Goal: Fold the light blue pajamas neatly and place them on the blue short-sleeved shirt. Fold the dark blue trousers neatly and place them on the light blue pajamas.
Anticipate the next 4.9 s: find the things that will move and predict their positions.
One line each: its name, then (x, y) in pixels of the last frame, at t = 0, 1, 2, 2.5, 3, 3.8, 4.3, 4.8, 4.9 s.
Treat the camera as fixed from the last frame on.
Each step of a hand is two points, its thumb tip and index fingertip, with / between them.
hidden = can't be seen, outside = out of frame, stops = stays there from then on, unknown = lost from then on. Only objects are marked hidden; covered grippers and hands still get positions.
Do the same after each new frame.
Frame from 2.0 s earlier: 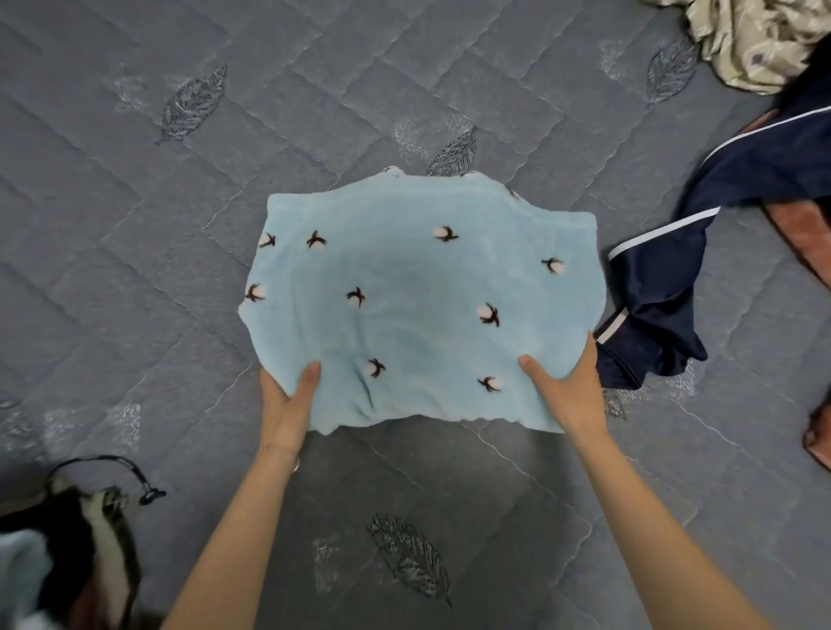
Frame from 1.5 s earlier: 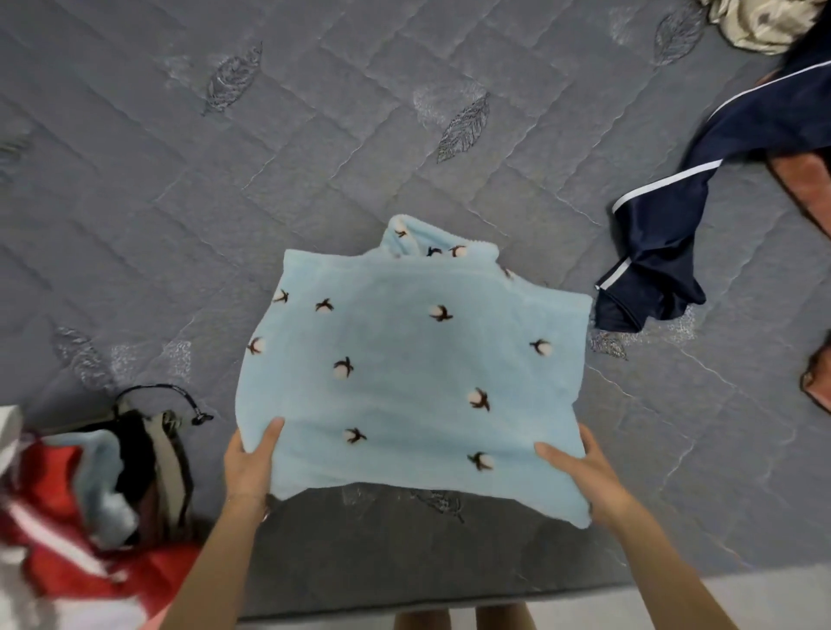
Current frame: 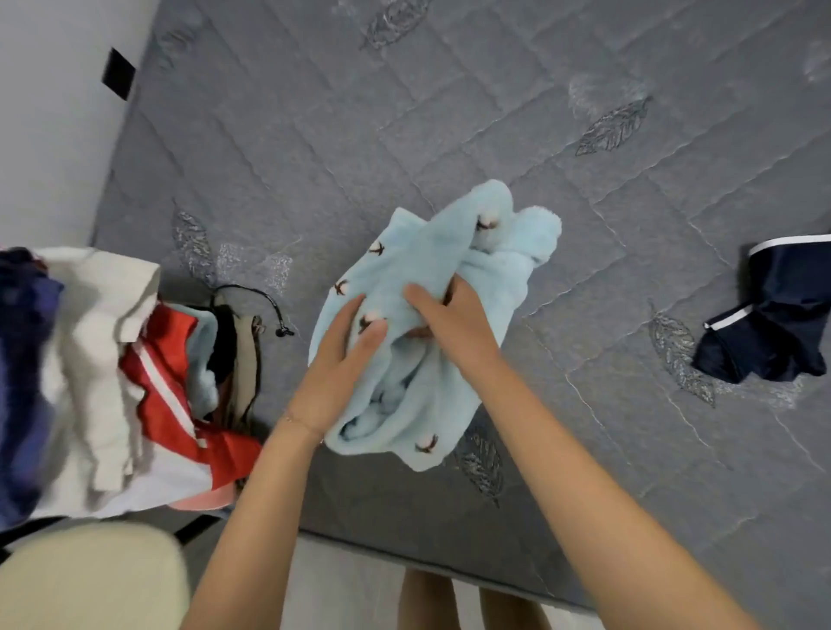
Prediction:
light blue patterned fleece pajamas: (418, 325) (420, 342) (444, 364) (428, 412) (401, 405) (385, 402) (346, 370) stops
left hand: (385, 319)/(370, 290) (335, 348)/(314, 336) (340, 375)/(296, 388) (314, 379)/(311, 398) (281, 381)/(277, 402) (414, 445)/(394, 372) outside outside outside
right hand: (406, 282)/(416, 261) (376, 253)/(395, 259) (424, 306)/(439, 303) (467, 399)/(465, 403) (428, 401)/(434, 419) (491, 480)/(567, 411) outside unknown

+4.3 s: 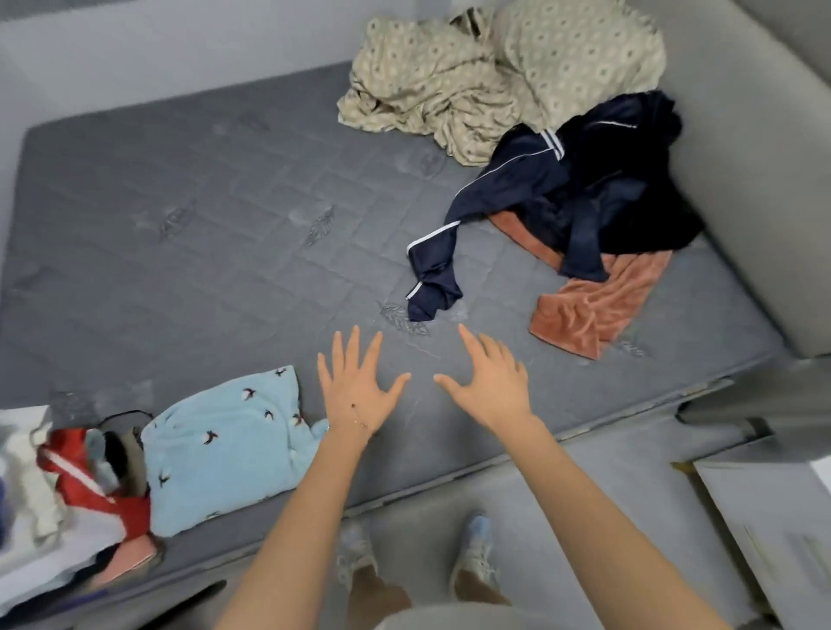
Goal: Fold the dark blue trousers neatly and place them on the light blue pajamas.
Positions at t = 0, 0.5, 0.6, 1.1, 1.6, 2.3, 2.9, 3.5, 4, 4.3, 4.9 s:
dark blue trousers with white stripes: (478, 201) (478, 201) (478, 201) (478, 201) (478, 201) (478, 201) (548, 174) (537, 188) (425, 215) (377, 215) (319, 241)
left hand: (407, 371)/(377, 331) (540, 317)/(512, 269) (546, 296)/(518, 250) (592, 216)/(564, 182) (577, 195)/(555, 171) (534, 202)/(524, 178) (572, 166)/(574, 124) (590, 114)/(584, 103) (365, 75)/(356, 53) outside (69, 79)/(62, 75)
right hand: (437, 370)/(465, 320) (593, 326)/(621, 279) (606, 304)/(637, 262) (676, 223)/(706, 186) (627, 189)/(639, 165) (557, 185)/(571, 164) (582, 164)/(593, 159) (601, 145)/(598, 136) (505, 140)/(539, 141) (472, 67)/(508, 86) (327, 14)/(366, 44)

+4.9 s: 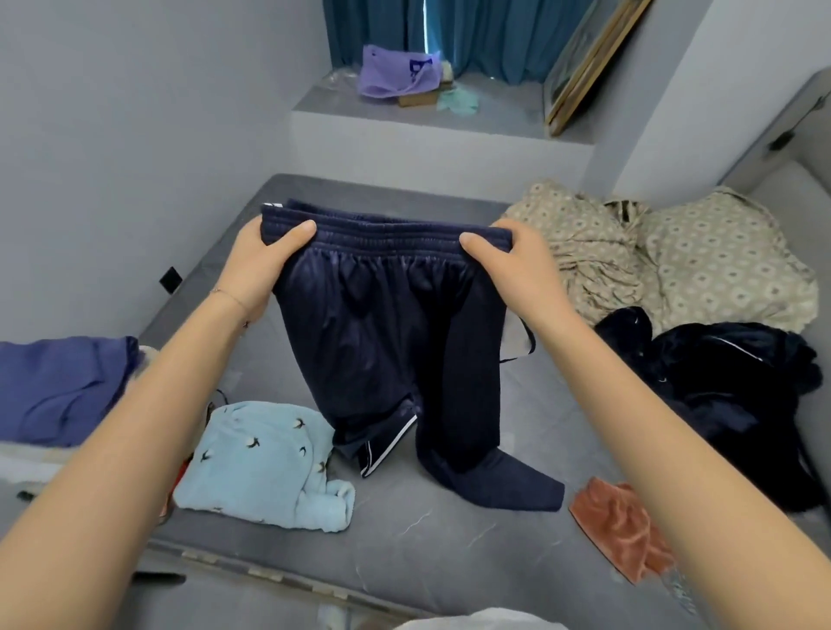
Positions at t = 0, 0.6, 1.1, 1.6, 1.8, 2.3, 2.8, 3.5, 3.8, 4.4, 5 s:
dark blue trousers with white stripes: (403, 344) (328, 288) (342, 286) (363, 282) (376, 279) (385, 257) (363, 257) (376, 298) (487, 380) (576, 432) (540, 426)
left hand: (312, 221)/(310, 218) (209, 171)/(235, 167) (278, 128)/(291, 135) (373, 172)/(385, 135) (372, 175)/(399, 147) (373, 92)/(390, 101) (327, 147)/(348, 147) (342, 217)/(346, 242) (474, 324)/(458, 338) (607, 404)/(593, 410) (534, 411)/(532, 390)
right hand: (464, 236)/(481, 258) (373, 142)/(369, 160) (402, 114)/(388, 139) (354, 93)/(369, 138) (409, 119)/(420, 143) (440, 100)/(435, 105) (317, 53)/(354, 104) (470, 181)/(474, 230) (597, 323)/(617, 358) (696, 437)/(693, 451) (596, 418)/(607, 408)

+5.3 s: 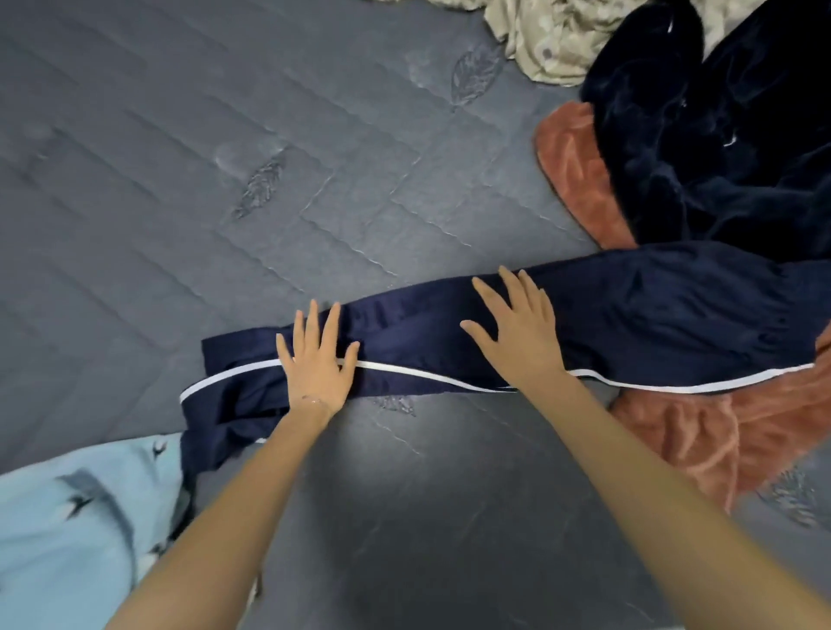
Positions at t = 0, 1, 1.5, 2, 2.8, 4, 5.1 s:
dark blue trousers with white stripes: (461, 331) (410, 356) (453, 362) (447, 361) (421, 336) (447, 346) (423, 331)
left hand: (352, 342)/(333, 306) (238, 406)/(244, 384) (286, 431)/(291, 437) (236, 364)/(230, 341) (192, 296)/(179, 281) (239, 473)/(245, 463) (121, 382)/(133, 381)
right hand: (466, 318)/(480, 278) (393, 373)/(399, 380) (403, 379)/(411, 364) (420, 343)/(422, 309) (416, 246)/(414, 232) (411, 420)/(438, 422) (419, 370)/(434, 369)

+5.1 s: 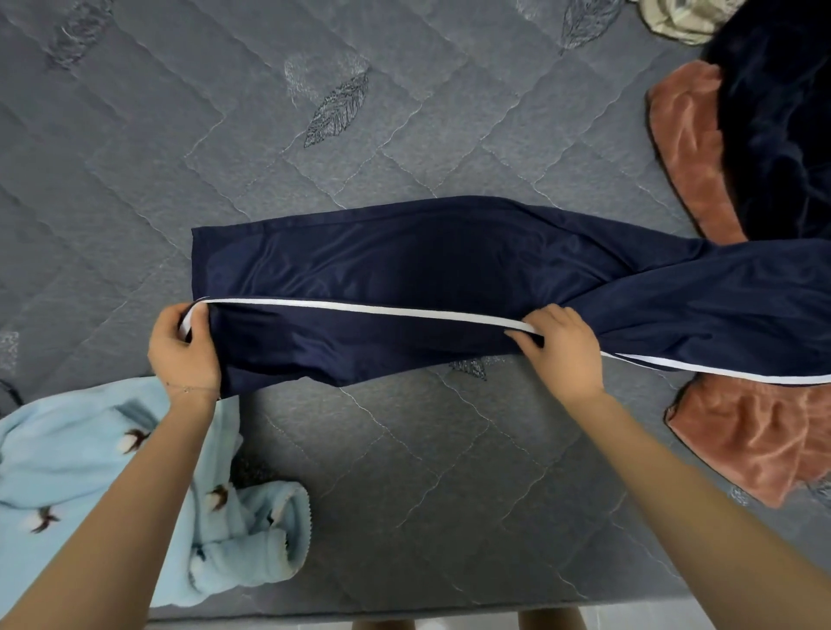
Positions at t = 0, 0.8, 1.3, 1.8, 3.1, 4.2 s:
dark blue trousers with white stripes: (532, 292) (528, 292) (529, 301) (532, 305) (514, 281) (469, 270)
left hand: (197, 308)/(204, 309) (301, 391)/(281, 405) (298, 392)/(289, 388) (272, 358)/(262, 371) (314, 323)/(310, 314) (282, 316)/(282, 314)
right hand: (513, 332)/(528, 333) (524, 319)/(525, 306) (533, 364)/(530, 345) (533, 353)/(548, 354) (471, 310)/(482, 303) (427, 290)/(434, 273)

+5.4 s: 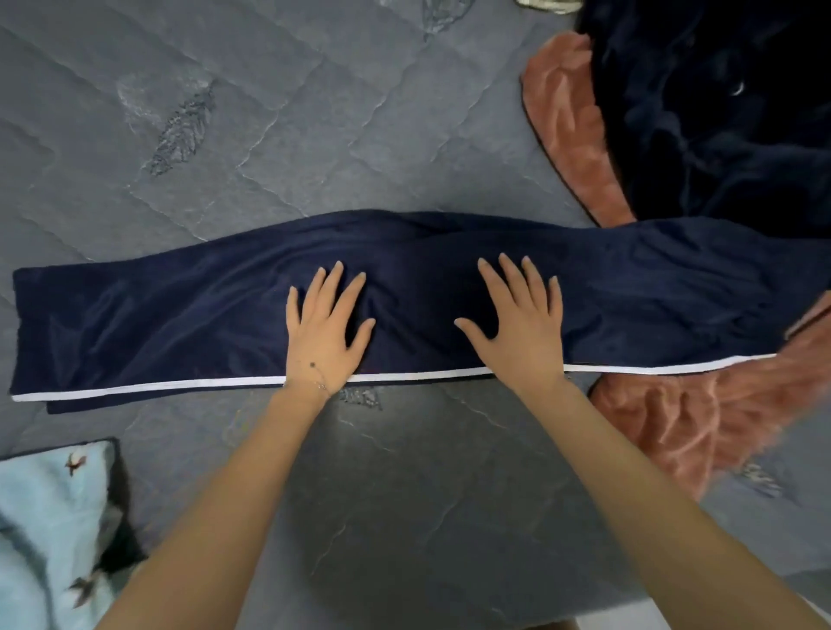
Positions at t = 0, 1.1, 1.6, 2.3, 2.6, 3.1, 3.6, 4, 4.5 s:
dark blue trousers with white stripes: (422, 299) (508, 300) (475, 298) (305, 307) (216, 310) (189, 317) (189, 317) (198, 315) (325, 335)
left hand: (368, 319)/(359, 276) (624, 294)/(620, 272) (634, 234)/(627, 237) (261, 292)/(252, 272) (48, 299)/(39, 285) (90, 327)/(55, 282) (230, 359)/(225, 327) (362, 372)/(346, 339) (472, 416)/(467, 376)
right hand: (461, 315)/(486, 261) (772, 294)/(791, 279) (753, 221)/(750, 234) (330, 280)/(348, 245) (249, 336)/(273, 273) (292, 336)/(314, 274) (329, 282)/(383, 233) (354, 276)/(356, 267) (474, 315)/(478, 300)

